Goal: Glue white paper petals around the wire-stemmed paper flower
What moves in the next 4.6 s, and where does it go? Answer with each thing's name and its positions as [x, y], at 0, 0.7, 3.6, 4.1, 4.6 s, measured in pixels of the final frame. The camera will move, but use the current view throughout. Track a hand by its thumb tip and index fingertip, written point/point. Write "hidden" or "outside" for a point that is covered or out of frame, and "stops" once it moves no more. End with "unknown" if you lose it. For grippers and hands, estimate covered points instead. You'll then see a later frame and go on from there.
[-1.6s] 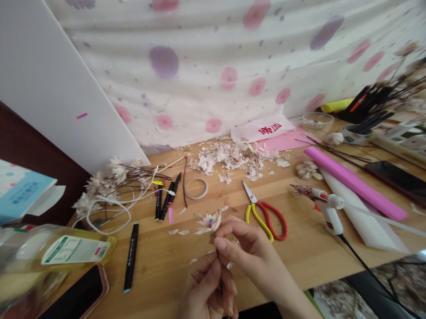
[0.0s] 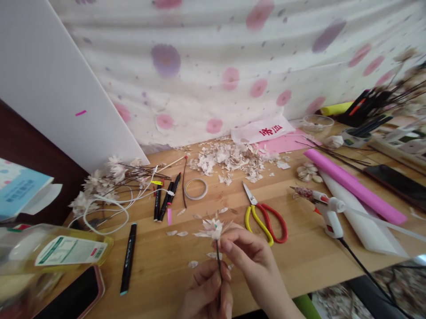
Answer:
white paper flower on brown stem: [217, 245] [211, 240] [186, 293] [199, 267] [231, 243]
white hot glue gun with red floral pattern: [323, 201] [323, 201] [323, 201] [316, 227] [301, 278]
left hand: [212, 272]/[222, 278] [212, 261]/[220, 260] [176, 280]/[180, 301] [211, 302]/[220, 281] [244, 269]/[243, 257]
right hand: [219, 237]/[216, 253] [254, 239]/[251, 250] unknown

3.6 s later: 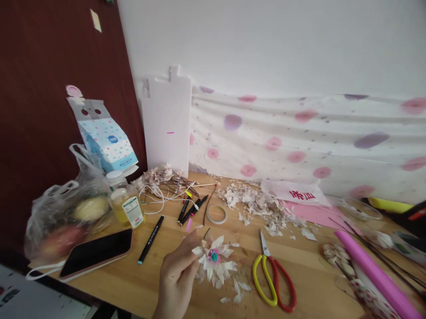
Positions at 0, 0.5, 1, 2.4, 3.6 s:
white paper flower on brown stem: [213, 257] [224, 248] [244, 253] [249, 259] [246, 259]
white hot glue gun with red floral pattern: [373, 301] [339, 297] [290, 290] [285, 281] [284, 286]
left hand: [209, 248]/[209, 258] [229, 264]/[232, 267] [251, 268]/[249, 270] [253, 277]/[257, 286] [250, 277]/[252, 287]

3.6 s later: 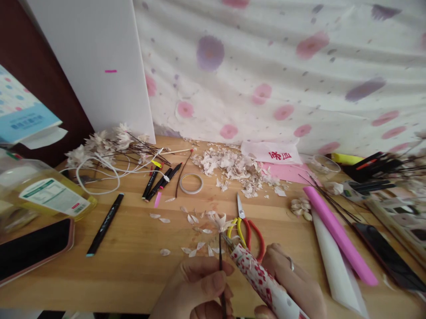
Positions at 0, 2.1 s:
white paper flower on brown stem: [220, 245] [107, 238]
white hot glue gun with red floral pattern: [268, 287] [276, 229]
left hand: [223, 273]/[225, 277] [102, 246]/[100, 249]
right hand: [255, 309]/[260, 288] [216, 260]/[215, 273]

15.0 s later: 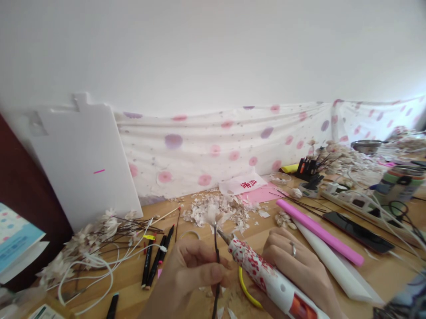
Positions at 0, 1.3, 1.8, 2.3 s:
white paper flower on brown stem: [216, 246] [156, 203] [152, 203] [151, 203]
white hot glue gun with red floral pattern: [274, 283] hidden [258, 243] [258, 243]
left hand: [230, 268]/[219, 265] [164, 207]/[162, 206] [160, 204]/[159, 207] [156, 205]/[161, 207]

